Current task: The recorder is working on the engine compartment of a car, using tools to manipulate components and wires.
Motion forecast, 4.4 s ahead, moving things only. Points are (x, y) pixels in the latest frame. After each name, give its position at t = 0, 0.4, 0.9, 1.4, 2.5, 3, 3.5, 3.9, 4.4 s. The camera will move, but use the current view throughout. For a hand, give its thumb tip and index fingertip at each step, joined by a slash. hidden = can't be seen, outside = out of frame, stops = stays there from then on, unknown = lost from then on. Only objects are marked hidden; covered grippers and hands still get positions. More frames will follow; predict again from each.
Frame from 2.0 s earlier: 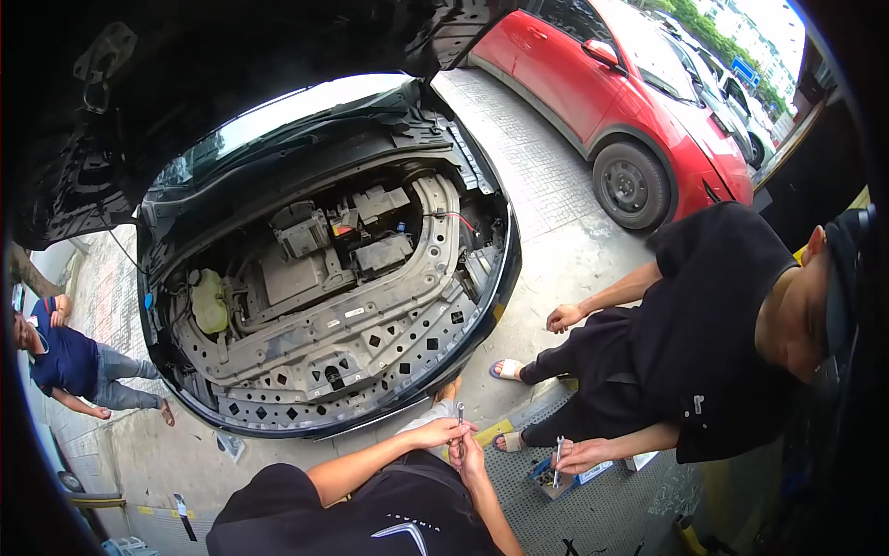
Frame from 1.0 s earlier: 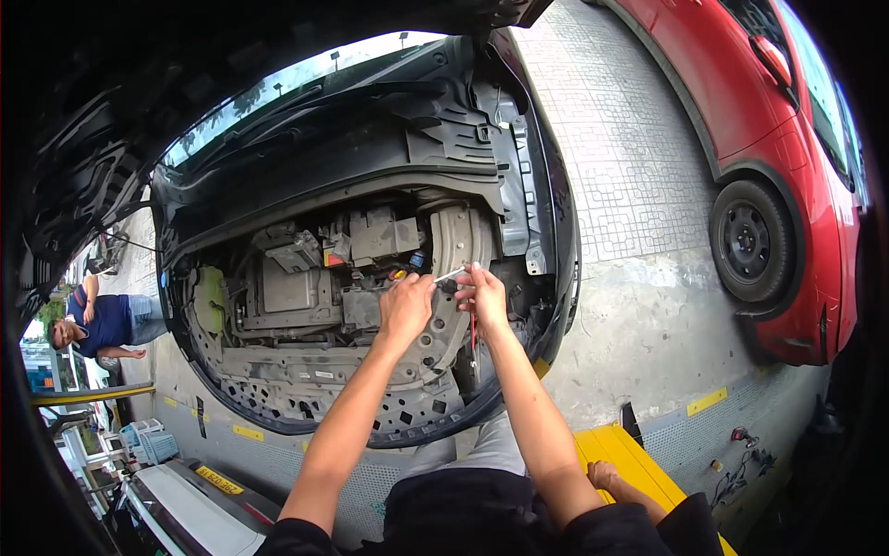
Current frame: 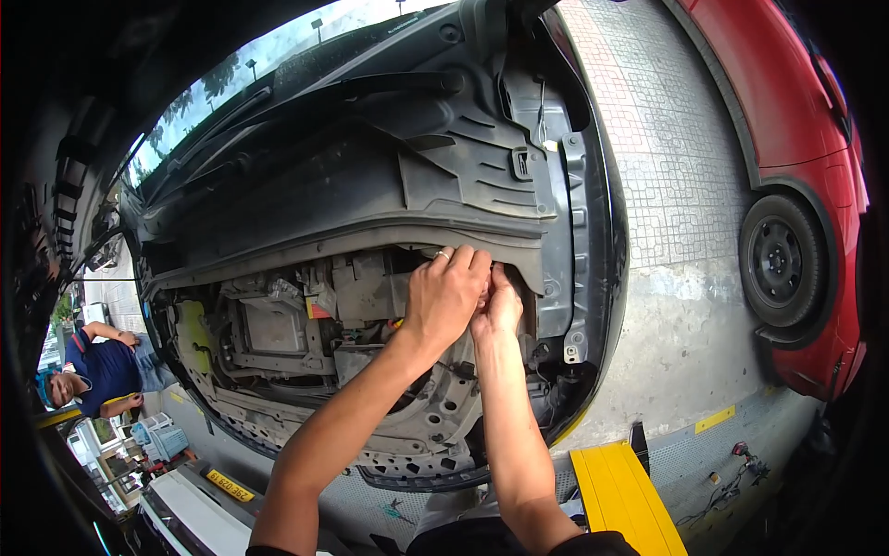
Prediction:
small silver wrench: (467, 270) (461, 270) (466, 263) (468, 279) hidden hidden (458, 275) (463, 275) (440, 310)
left hand: (478, 274)/(473, 270) (444, 276)/(443, 266) (446, 265)/(447, 258) (440, 275)/(446, 280) (473, 278)/(447, 285) (460, 277)/(446, 279) (440, 287)/(440, 281) (443, 284)/(443, 277) (417, 326)/(416, 321)
right hand: (499, 264)/(489, 268) (496, 265)/(484, 267) (493, 261)/(488, 267) (498, 273)/(489, 273) (491, 259)/(470, 260) (481, 263)/(474, 269) (479, 261)/(475, 270) (482, 264)/(481, 268) (507, 253)/(502, 264)

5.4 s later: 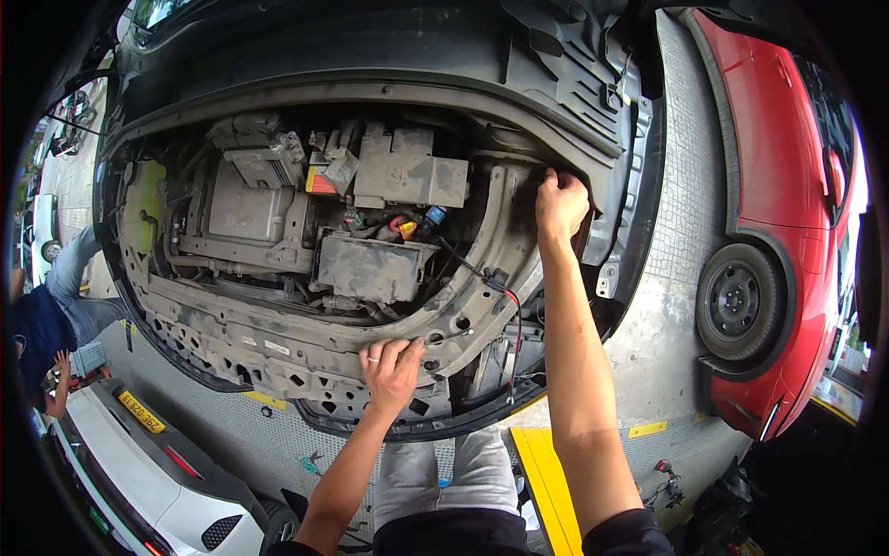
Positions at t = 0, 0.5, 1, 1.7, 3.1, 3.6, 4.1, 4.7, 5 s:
left hand: (421, 353)/(420, 341) (421, 354)/(417, 343) (430, 342)/(419, 325) (524, 170)/(496, 161) (526, 170)/(499, 163) (527, 172)/(499, 165) (527, 165)/(495, 154) stops
right hand: (548, 170)/(553, 178) (548, 171)/(552, 180) (541, 174)/(547, 183) (540, 177)/(541, 190) (546, 179)/(543, 189) (545, 180)/(546, 187) (541, 285)/(542, 254) (503, 385)/(511, 374) (508, 388)/(504, 326)

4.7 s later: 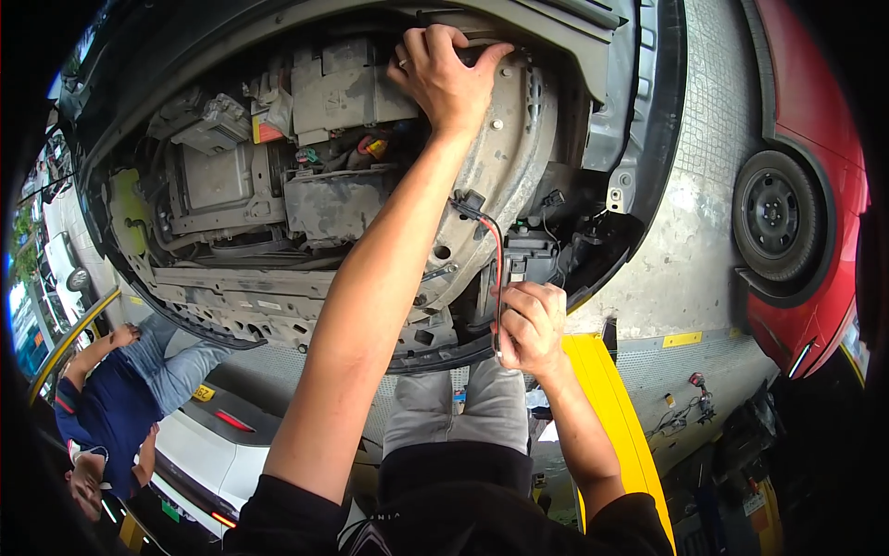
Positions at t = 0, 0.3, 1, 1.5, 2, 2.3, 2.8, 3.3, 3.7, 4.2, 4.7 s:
red and black wire with fuse holder: (490, 222) (488, 226) (485, 226) (474, 230) hidden hidden hidden hidden (485, 197) stops
left hand: (511, 50)/(458, 42) (509, 50)/(459, 42) (500, 57)/(454, 53) (505, 58)/(458, 55) (495, 59)/(453, 57) (496, 61)/(453, 58) (474, 53)/(448, 59) (475, 67)/(464, 65) (493, 65)/(481, 66) stops
right hand: (498, 321)/(503, 312) (500, 328)/(484, 259) (500, 96)/(487, 105) (518, 89)/(502, 90) (498, 59)/(495, 71) (509, 62)/(502, 70) (505, 56)/(505, 59) (509, 61)/(511, 61) (534, 81)/(530, 76) (524, 69)/(512, 82) (519, 60)/(519, 74)

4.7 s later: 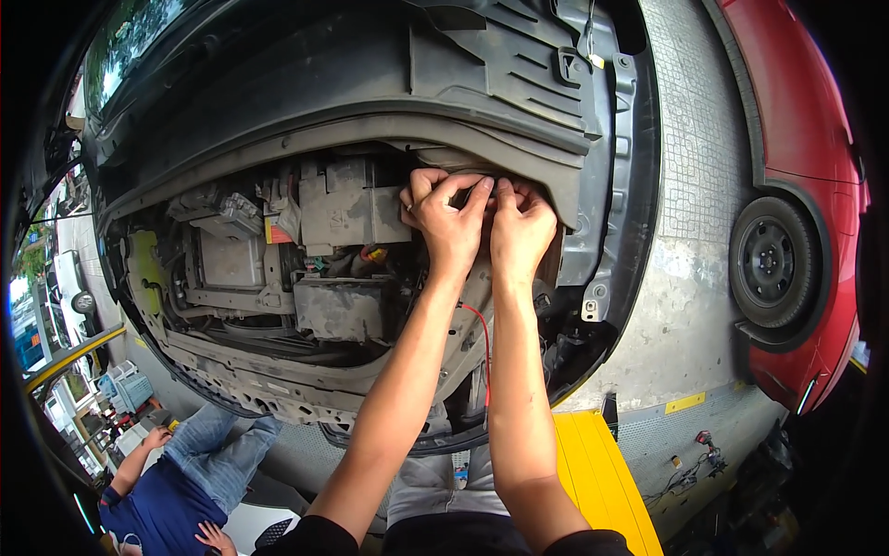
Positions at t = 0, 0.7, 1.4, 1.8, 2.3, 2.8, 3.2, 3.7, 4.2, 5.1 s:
red and black wire with fuse holder: (475, 311) hidden hidden hidden hidden hidden (476, 304) (477, 300) (473, 299) (486, 294)
left hand: (485, 185)/(474, 184) (445, 170)/(471, 185) (451, 175)/(475, 186) (452, 183)/(471, 183) (448, 186)/(454, 181) (468, 193)/(458, 176) (475, 185)/(463, 183) (480, 180)/(467, 178) (477, 182)/(463, 182) (485, 172)/(470, 172)
right hand: (503, 180)/(503, 191) (477, 192)/(469, 204) (489, 191)/(474, 189) (488, 191)/(473, 189) (494, 184)/(479, 188) (500, 183)/(487, 198) (501, 194)/(506, 199) (518, 179)/(506, 191) (506, 179)/(501, 193) (512, 168)/(500, 176)

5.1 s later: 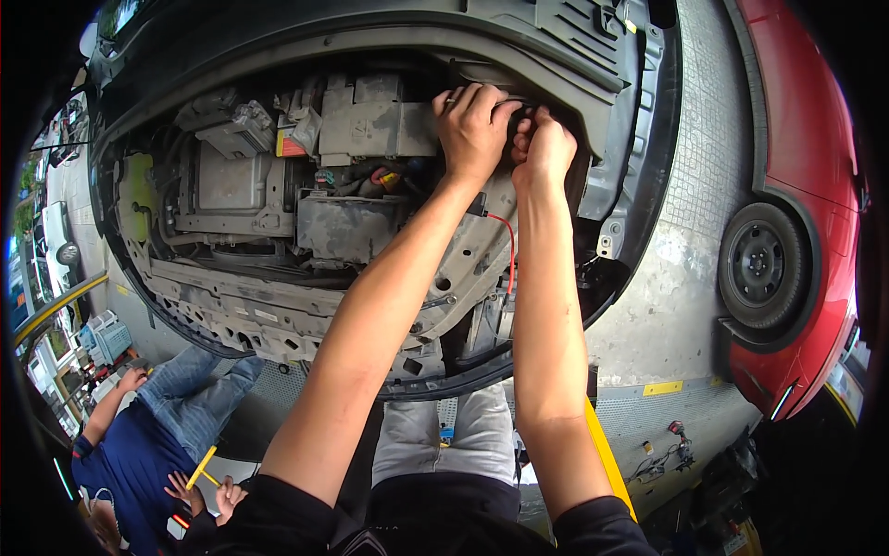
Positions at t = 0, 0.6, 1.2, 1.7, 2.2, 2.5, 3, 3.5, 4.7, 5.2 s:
small silver wrench: (438, 302) (438, 302) (438, 302) (438, 302) (438, 305) (466, 303) (525, 142) (501, 125) (550, 114) (555, 112)
red and black wire with fuse holder: (503, 221) (500, 220) (499, 223) (507, 220) (503, 222) (506, 220) (518, 222) (520, 231) (541, 220) (541, 220)
left hand: (515, 104)/(501, 101) (514, 105)/(499, 98) (514, 109)/(500, 103) (525, 106)/(508, 99) (513, 108)/(497, 102) (516, 111)/(499, 104) (510, 114)/(480, 105) (477, 134)/(465, 99) (443, 149)/(440, 139) (543, 119)/(542, 110)
right hand: (540, 106)/(527, 112) (539, 108)/(527, 118) (543, 111)/(527, 121) (441, 318)/(457, 326) (429, 309)/(435, 324) (453, 304)/(461, 311) (540, 147)/(522, 130) (520, 126)/(508, 116) (544, 117)/(549, 114) (538, 122)/(527, 112)

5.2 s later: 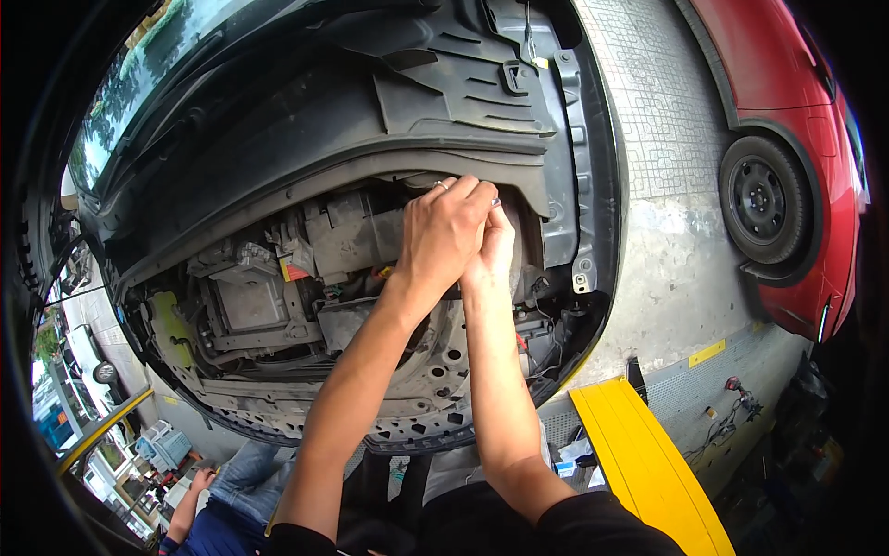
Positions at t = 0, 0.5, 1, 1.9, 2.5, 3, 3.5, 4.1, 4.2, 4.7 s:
small silver wrench: (493, 203) (466, 198) (475, 213) (456, 207) (456, 205) (493, 205) (457, 214) (453, 209) (458, 204) (446, 209)
left hand: (489, 205)/(486, 196) (485, 197)/(479, 190) (471, 219)/(473, 209) (430, 219)/(424, 215) (434, 216)/(426, 214) (495, 204)/(493, 193) (430, 229)/(430, 217) (432, 223)/(425, 217) (429, 220)/(426, 215) (424, 220)/(415, 212)
right hand: (493, 191)/(479, 188) (485, 188)/(469, 190) (477, 210)/(466, 211) (472, 199)/(460, 214) (489, 194)/(463, 207) (501, 193)/(483, 188) (493, 205)/(483, 200) (494, 195)/(496, 196) (501, 194)/(499, 194) (493, 199)/(490, 200)

